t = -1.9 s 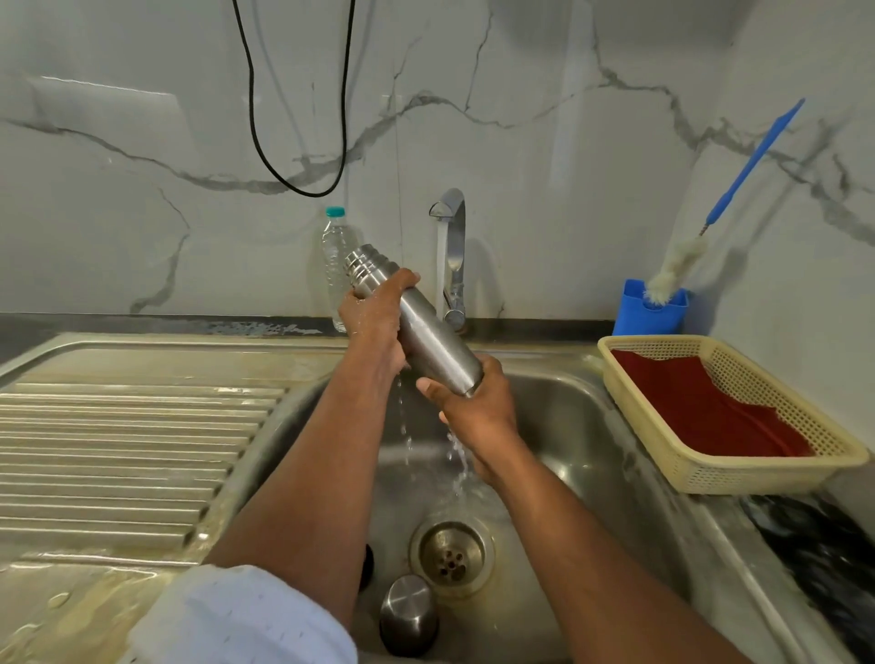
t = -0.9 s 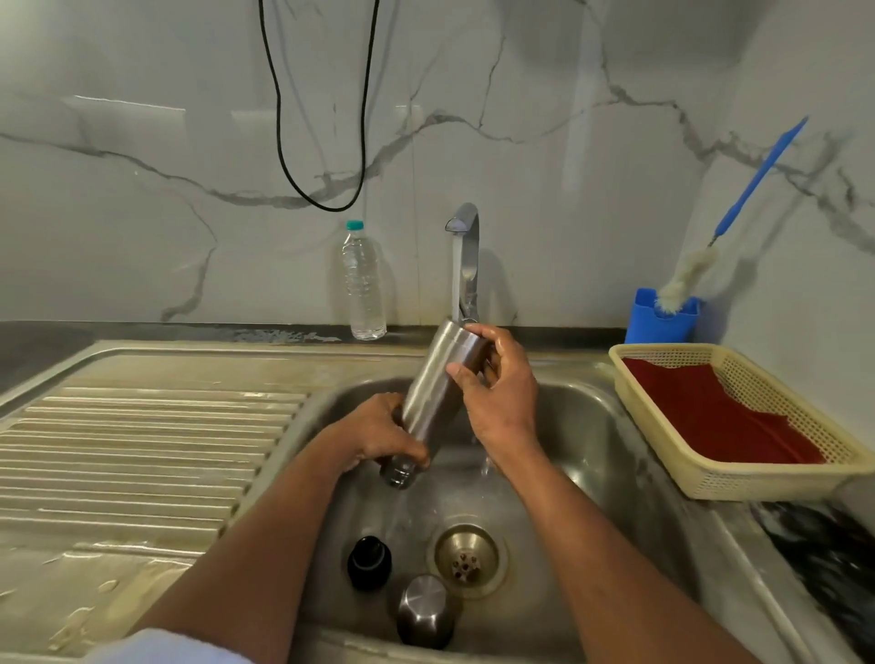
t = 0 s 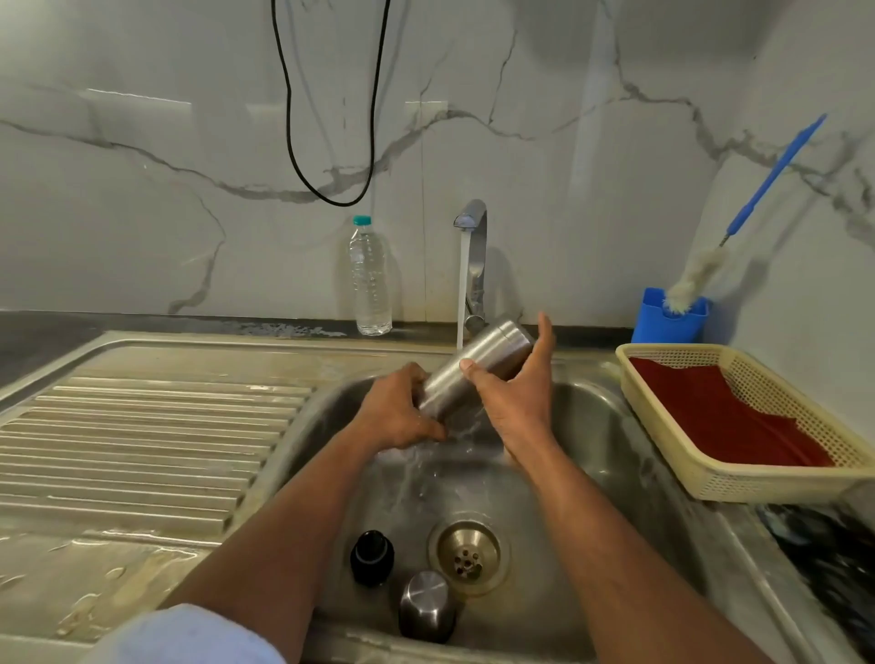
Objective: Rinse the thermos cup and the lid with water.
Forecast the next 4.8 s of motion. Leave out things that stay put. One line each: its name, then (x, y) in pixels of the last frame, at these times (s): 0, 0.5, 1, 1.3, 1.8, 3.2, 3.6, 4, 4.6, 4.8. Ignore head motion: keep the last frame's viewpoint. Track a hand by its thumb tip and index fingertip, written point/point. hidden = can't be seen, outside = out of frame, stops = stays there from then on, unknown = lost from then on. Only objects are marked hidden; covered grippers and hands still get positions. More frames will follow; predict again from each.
steel thermos flask: (468, 374) (451, 370) (462, 380) (450, 394) (456, 401) (457, 385) (500, 386) (515, 372) (504, 383) (515, 371)
left hand: (446, 434)/(431, 383) (429, 365)/(397, 328) (480, 363)/(447, 323) (481, 392)/(446, 333) (489, 383)/(448, 325) (458, 349)/(411, 340) (478, 385)/(477, 411) (491, 392)/(481, 456) (487, 393)/(483, 466) (486, 377)/(499, 447)
right hand: (464, 369)/(539, 314) (505, 357)/(522, 375) (499, 401)/(487, 423) (512, 398)/(523, 403) (519, 399)/(531, 401) (496, 380)/(493, 405) (510, 342)/(575, 334) (490, 337)/(550, 307) (490, 340)/(525, 317) (524, 315)/(568, 303)

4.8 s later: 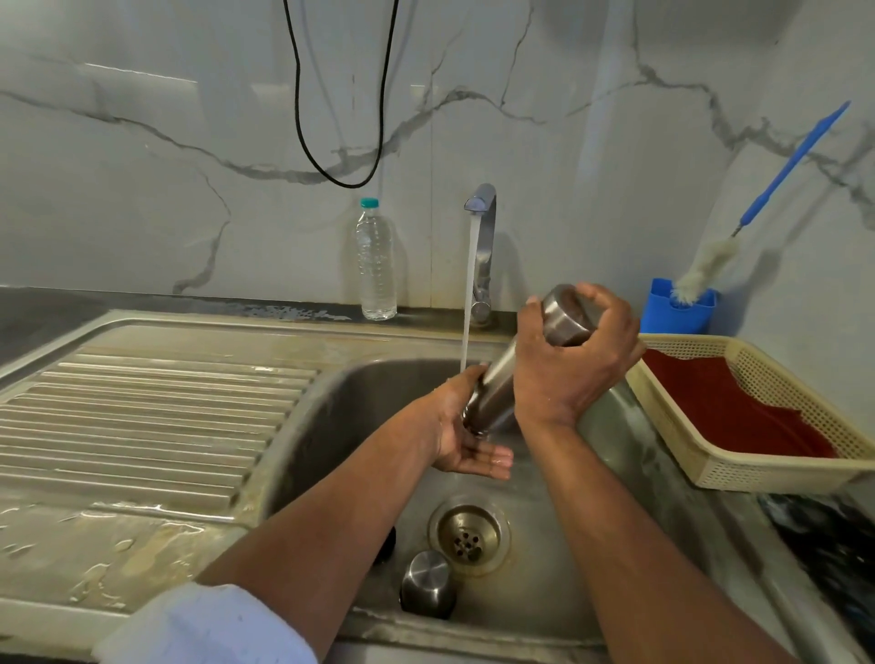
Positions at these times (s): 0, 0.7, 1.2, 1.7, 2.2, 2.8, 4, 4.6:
steel thermos flask: (522, 356) (462, 388) (460, 392) (461, 382) (462, 387) (461, 380) (522, 357) (520, 356)
left hand: (491, 363)/(502, 433) (490, 362)/(449, 322) (496, 382)/(461, 323) (493, 377)/(459, 317) (493, 370)/(452, 311) (466, 340)/(415, 336) (517, 412)/(514, 370) (516, 407)/(509, 378)
right hand: (533, 300)/(578, 289) (510, 375)/(509, 389) (519, 374)/(521, 385) (523, 376)/(522, 387) (520, 372)/(513, 386) (496, 371)/(492, 402) (496, 295)/(569, 275) (492, 304)/(561, 295)

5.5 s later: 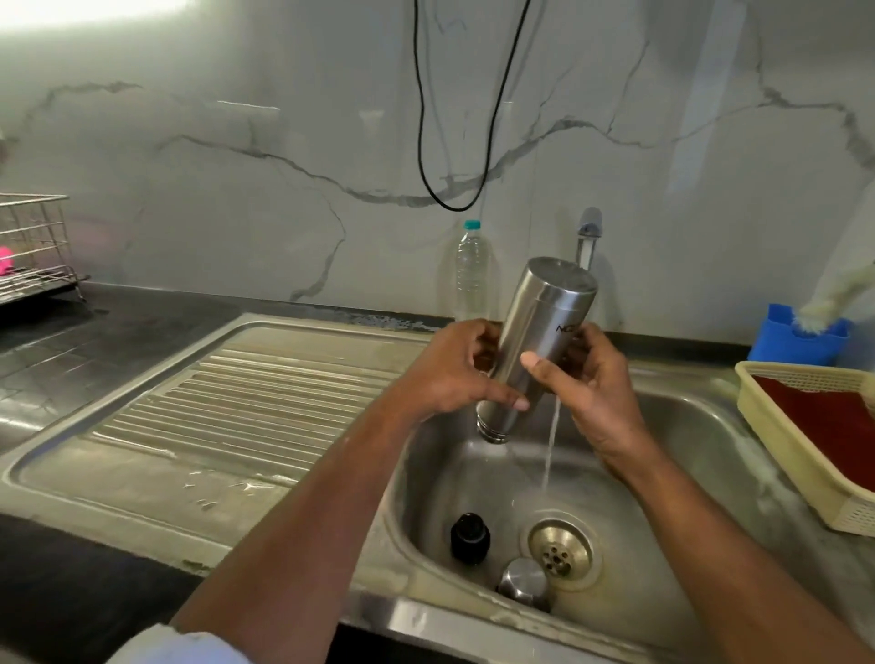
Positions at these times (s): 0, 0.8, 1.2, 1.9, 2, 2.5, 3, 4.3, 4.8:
steel thermos flask: (533, 345) (357, 313) stops
black thermos stopper: (470, 538) (470, 538) (470, 538) (470, 538) (471, 537) (560, 418) (545, 380) (558, 376) (559, 377)
left hand: (523, 407)/(507, 344) (361, 354)/(360, 320) (362, 367)/(356, 319) (407, 410)/(385, 408) (437, 414)/(415, 409) (520, 403)/(500, 384) (556, 383)/(557, 372) (563, 363)/(569, 357) (554, 359)/(549, 363)
right hand: (518, 356)/(544, 323) (342, 304)/(370, 280) (342, 316)/(376, 301) (454, 505)/(466, 487) (454, 546)/(472, 511) (549, 417)/(551, 402) (568, 390)/(567, 373) (569, 371)/(574, 369) (578, 373)/(571, 373)

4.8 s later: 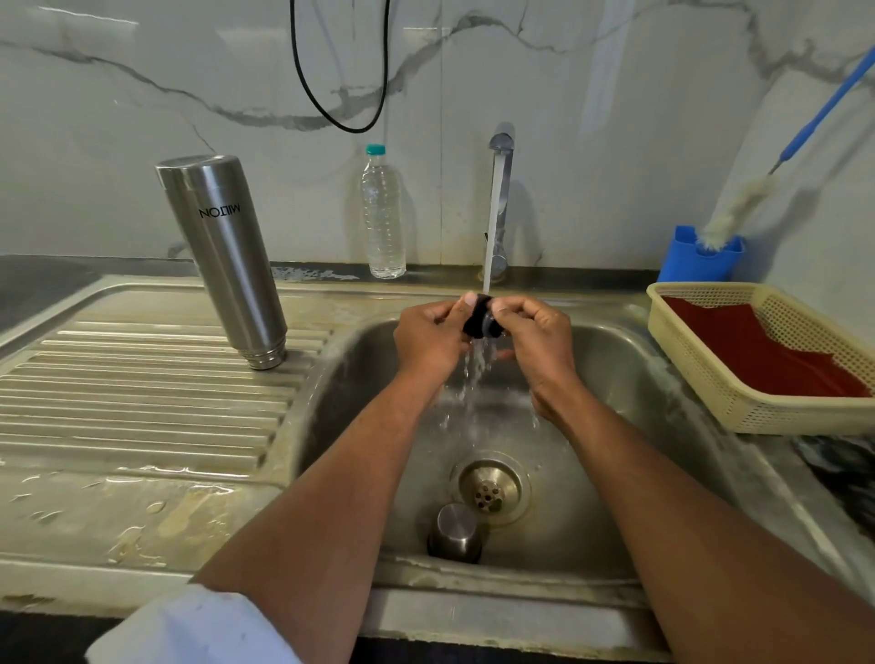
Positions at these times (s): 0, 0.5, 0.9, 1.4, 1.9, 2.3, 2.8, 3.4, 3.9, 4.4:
black thermos stopper: (481, 316) (482, 313) (469, 311) (486, 311) (480, 308) (476, 300) (443, 299) (228, 372) (227, 372) (225, 386)
left hand: (472, 296)/(469, 302) (471, 301)/(463, 294) (462, 300)/(454, 301) (460, 302)/(467, 291) (469, 292)/(468, 300) (492, 311)/(461, 289) (467, 316)/(436, 289) (254, 381)/(222, 384) (246, 372)/(177, 340) (436, 376)/(409, 370)
right hand: (498, 309)/(491, 310) (502, 310)/(496, 309) (481, 322)/(486, 295) (506, 300)/(496, 314) (499, 303)/(491, 307) (498, 305)/(498, 317) (484, 313)/(483, 351) (441, 418)/(458, 424) (446, 516)/(455, 482) (445, 545)/(472, 530)

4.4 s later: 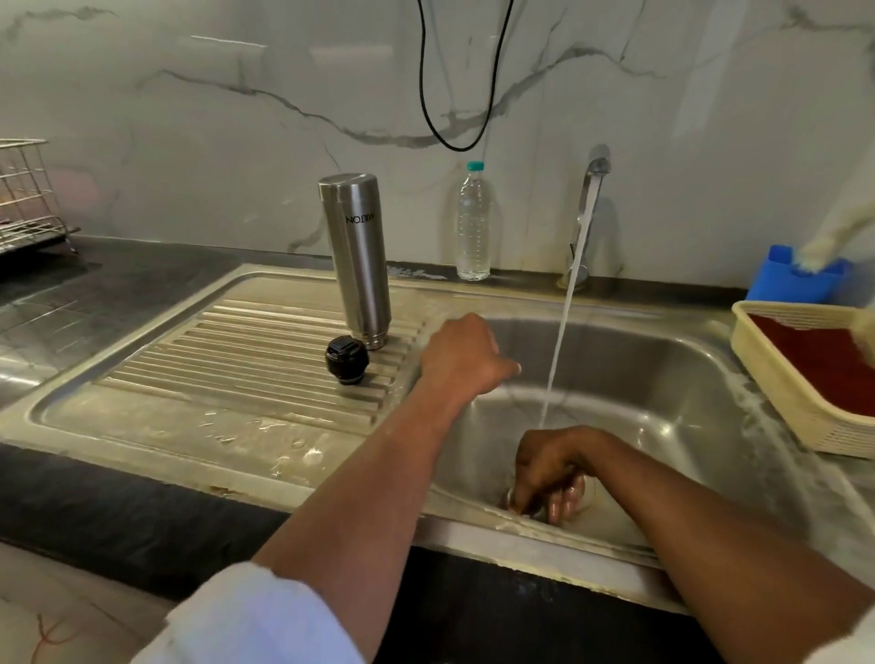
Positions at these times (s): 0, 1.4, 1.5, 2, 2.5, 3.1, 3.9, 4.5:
steel thermos cup lid: (526, 501) (575, 348) (565, 343) (571, 337) stops
left hand: (519, 369)/(494, 362) (573, 351)/(576, 336) (563, 336)/(565, 330) (562, 336)/(562, 330) (564, 328)/(569, 327) (564, 339)/(571, 321) (569, 347)/(571, 326) (562, 346)/(568, 325)
right hand: (515, 517)/(539, 510) (586, 320)/(568, 328) (577, 324)/(552, 320) (581, 308)/(557, 310) (578, 307)/(553, 309) (585, 309)/(562, 305) (575, 316)/(558, 313) (584, 308)/(566, 312)

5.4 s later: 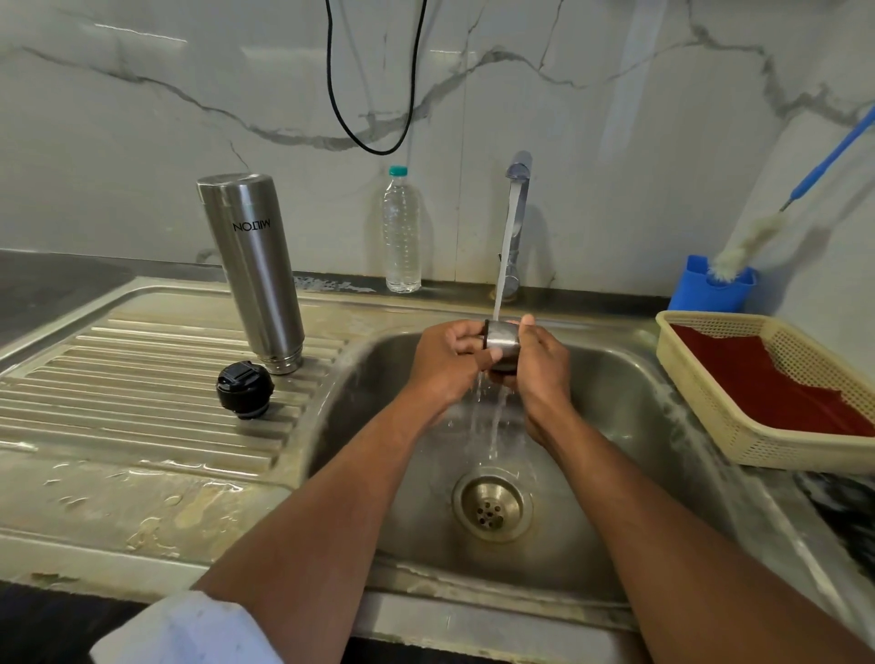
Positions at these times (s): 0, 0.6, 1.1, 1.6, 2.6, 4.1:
steel thermos cup lid: (502, 345) (495, 342) (480, 346) (491, 362) (441, 376) hidden
left hand: (495, 356)/(491, 331) (494, 357)/(488, 330) (499, 365)/(468, 342) (508, 380)/(475, 355) (436, 399)/(445, 345) (325, 410)/(288, 352)
right hand: (525, 319)/(503, 324) (514, 327)/(501, 318) (537, 339)/(521, 347) (547, 333)/(530, 347) (538, 329)/(520, 344) (499, 352)/(492, 353)

